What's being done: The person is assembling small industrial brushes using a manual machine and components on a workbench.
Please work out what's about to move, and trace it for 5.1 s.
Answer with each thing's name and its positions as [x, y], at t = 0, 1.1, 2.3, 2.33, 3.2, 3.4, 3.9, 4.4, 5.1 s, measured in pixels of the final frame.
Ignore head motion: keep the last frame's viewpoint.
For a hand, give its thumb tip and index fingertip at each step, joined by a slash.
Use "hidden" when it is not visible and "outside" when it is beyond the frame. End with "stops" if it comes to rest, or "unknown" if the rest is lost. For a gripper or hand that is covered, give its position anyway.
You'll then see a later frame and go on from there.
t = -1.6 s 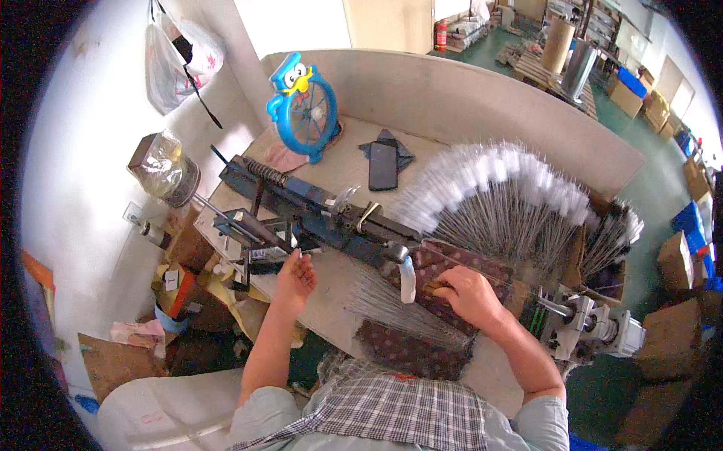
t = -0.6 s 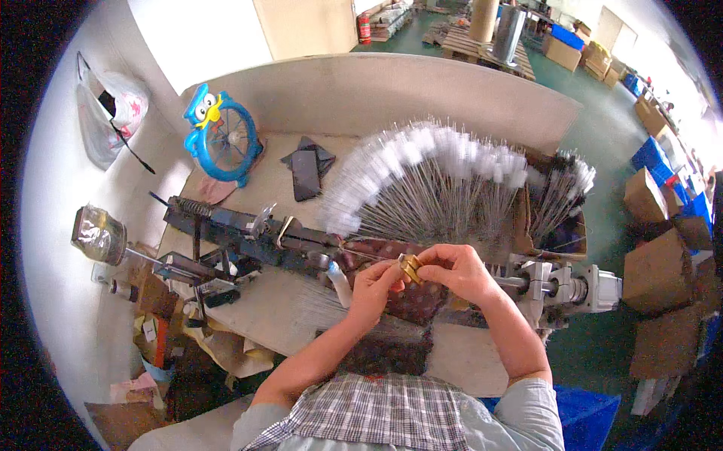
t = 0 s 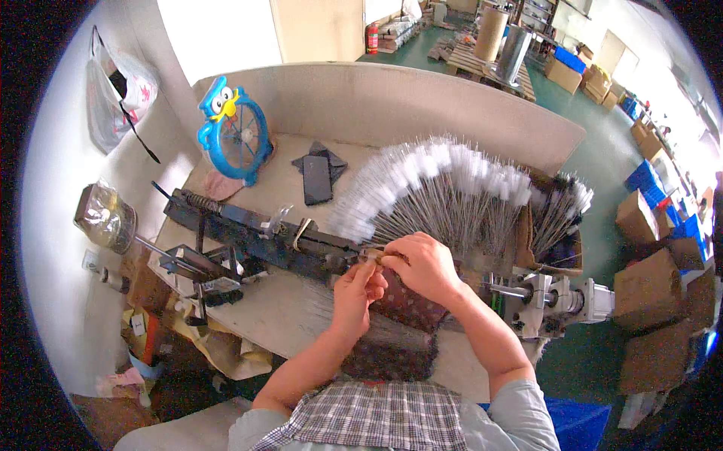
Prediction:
white-wrapped clamp lever: [357, 291] [357, 291] [357, 291] [357, 291] [357, 291] [357, 291] [357, 291] [357, 291] [380, 300]
white brush bristle tuft: [368, 255] [372, 258] [371, 260] [371, 260] [373, 263] [385, 263] stops
thin metal brush wire: [465, 281] [465, 281] [465, 281] [465, 281] [418, 273] [420, 275] [436, 275] stops
left hand: [368, 263]/[376, 271] [370, 265]/[370, 264] [370, 265]/[372, 262] [369, 265]/[371, 263] [353, 265]/[368, 261] [339, 264]/[371, 260] [294, 301]/[296, 295] [183, 309]/[197, 312] [381, 278]/[389, 290]
right hand: [387, 259]/[389, 253] [391, 274]/[387, 261] [389, 273]/[387, 258] [388, 273]/[386, 258] [407, 277]/[406, 273] [407, 284]/[408, 276] [421, 319]/[419, 311] [410, 330]/[412, 328] [434, 330]/[427, 321]

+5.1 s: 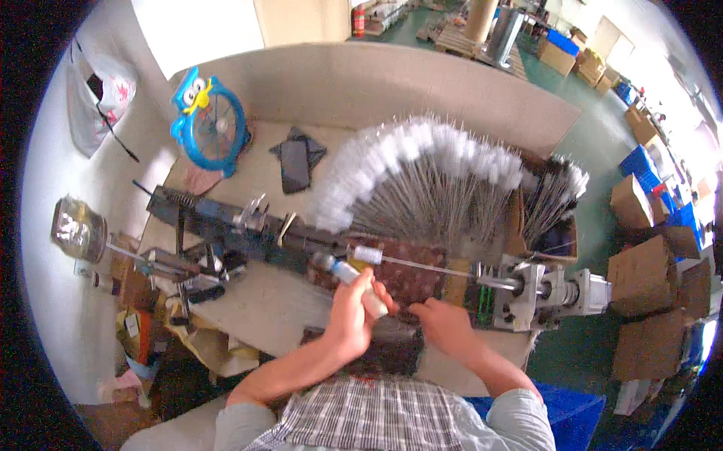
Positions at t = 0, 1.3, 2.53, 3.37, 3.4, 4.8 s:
small brass bristle clip: [358, 263] hidden hidden [370, 271] [368, 272] [398, 262]
white-wrapped clamp lever: [364, 291] [277, 268] [347, 286] [339, 282] stops
thin metal brush wire: [420, 266] [413, 223] hidden hidden hidden hidden
thin metal brush wire: hidden [417, 243] [420, 266] stops
left hand: [365, 267]/[374, 280] [456, 219]/[454, 216] [342, 278]/[334, 289] [290, 277]/[287, 280] [270, 273]/[273, 278] [358, 257]/[366, 259]
right hand: [424, 321]/[417, 310] [470, 267]/[469, 258] [349, 251]/[353, 248] [373, 281]/[370, 272] [377, 280]/[375, 271] [412, 265]/[414, 253]

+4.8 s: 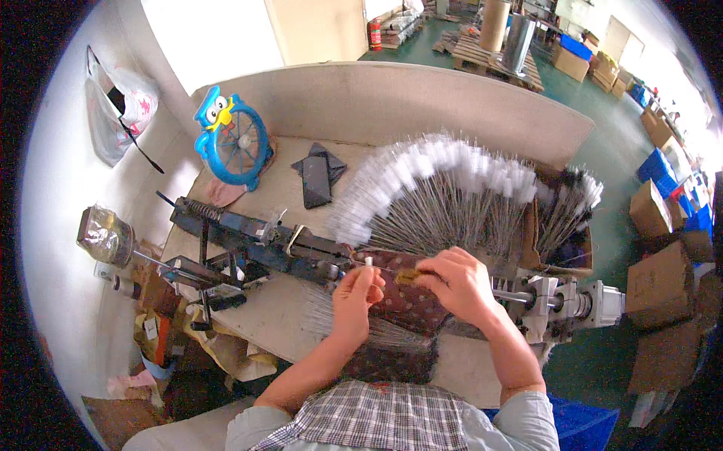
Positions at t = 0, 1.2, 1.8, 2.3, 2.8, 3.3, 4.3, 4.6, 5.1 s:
small brass bristle clip: [408, 276] hidden hidden hidden hidden hidden [382, 275] stops
dark metal bristle cutter lever: [206, 307] [206, 307] [206, 307] [206, 307] [206, 307] [206, 307] [206, 307] [206, 307] [191, 299]
thin metal brush wire: [395, 272] [395, 272] hidden hidden hidden hidden [418, 279] [431, 278] [431, 278]
left hand: [373, 271]/[381, 274] [361, 267]/[366, 268] [365, 270]/[369, 270] [353, 267]/[363, 265] [364, 268]/[371, 267] [368, 269]/[369, 268] [334, 267]/[370, 263] [341, 290]/[354, 279] [181, 308]/[194, 311]
right hand: [423, 279]/[425, 267] [377, 275]/[373, 259] [382, 278]/[377, 259] [375, 275]/[370, 259] [381, 276]/[380, 257] [386, 276]/[383, 262] [402, 286]/[403, 276] [418, 304]/[417, 297] [445, 334]/[440, 326]

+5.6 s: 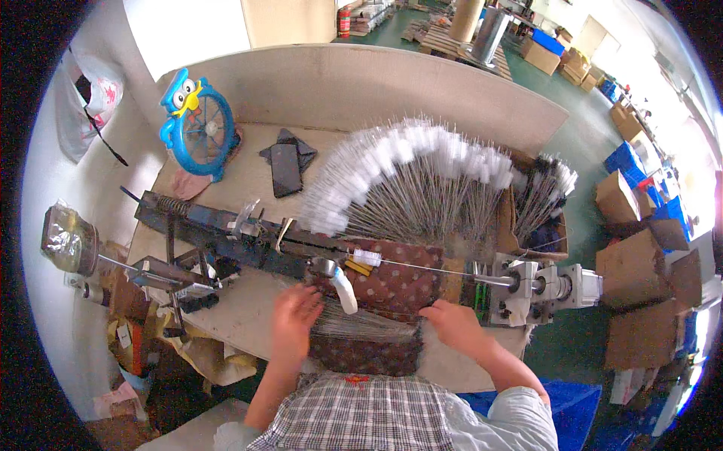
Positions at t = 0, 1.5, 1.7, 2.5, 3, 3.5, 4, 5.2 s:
small brass bristle clip: [358, 266] hidden hidden hidden [353, 265] [355, 284] [387, 255] [360, 255]
white-wrapped clamp lever: [343, 290] [343, 290] [343, 290] [340, 290] [327, 281] [334, 288] stops
white brush bristle tuft: hidden hidden hidden hidden hidden [218, 281] [302, 286] [345, 255]
thin metal brush wire: hidden [404, 270] [397, 269] [419, 267] [410, 263] stops
left hand: [294, 295]/[302, 290] [376, 277]/[383, 267] [352, 310]/[352, 299] [339, 279]/[330, 288] [340, 285]/[331, 287] [216, 282]/[227, 285] [305, 294]/[310, 295] [333, 252]/[358, 260]
right hand: [436, 323]/[424, 313] [437, 277]/[437, 272] [369, 272]/[370, 265] [344, 256]/[348, 253] [361, 270]/[357, 257] [365, 285]/[363, 277] [399, 260]/[399, 249] [363, 254]/[364, 248]

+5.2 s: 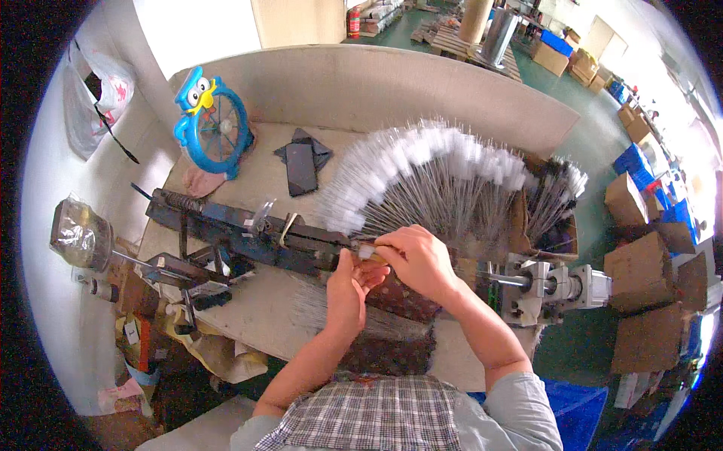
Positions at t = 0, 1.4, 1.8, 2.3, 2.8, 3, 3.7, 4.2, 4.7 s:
white-wrapped clamp lever: [352, 285] [352, 285] [352, 285] [352, 285] [352, 285] [352, 285] [352, 285] [300, 276] [303, 274]
white brush bristle tuft: [366, 251] [368, 255] [371, 252] [386, 256] [386, 256] [386, 256] [386, 256] [386, 256] [390, 261]
thin metal brush wire: [463, 273] hidden hidden [419, 265] [436, 266] [436, 266] [436, 266] [436, 266] [444, 264]
left hand: [352, 249]/[376, 257] [363, 258]/[369, 252] [354, 255]/[367, 249] [331, 256]/[369, 250] [276, 294]/[282, 290] [189, 314]/[201, 314] [291, 298]/[297, 289] [290, 282]/[321, 298] [432, 271]/[432, 265]
right hand: [382, 252]/[383, 245] [389, 266]/[388, 250] [380, 259]/[384, 236] [406, 273]/[405, 266] [405, 329]/[403, 315] [410, 327]/[409, 318] [442, 322]/[440, 318] [454, 327]/[449, 312] [503, 268]/[499, 255]

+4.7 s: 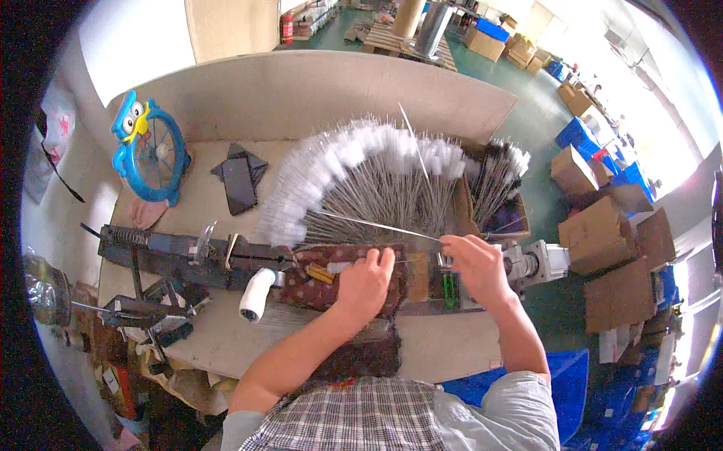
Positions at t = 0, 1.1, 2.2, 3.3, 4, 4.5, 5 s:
small brass bristle clip: [320, 273] hidden hidden [355, 262] [334, 254] [327, 264] [326, 262]
white-wrapped clamp lever: [256, 294] [266, 289] [297, 294] [294, 288] hidden hidden hidden
white brush bristle tuft: hidden hidden hidden [337, 266] [312, 260] stops
thin metal brush wire: [382, 225] [374, 268] [418, 270] stops
left hand: [383, 271]/[382, 265] [248, 279]/[276, 280] [303, 297]/[287, 295] [332, 278]/[339, 277] [312, 267]/[319, 269] [301, 266]/[326, 274] [303, 266]/[312, 266]
right hand: [452, 258]/[446, 245] [303, 267]/[309, 262] [325, 287]/[320, 275] [371, 264]/[368, 253] [350, 257]/[350, 246] [329, 260]/[328, 255] [327, 270]/[326, 248]

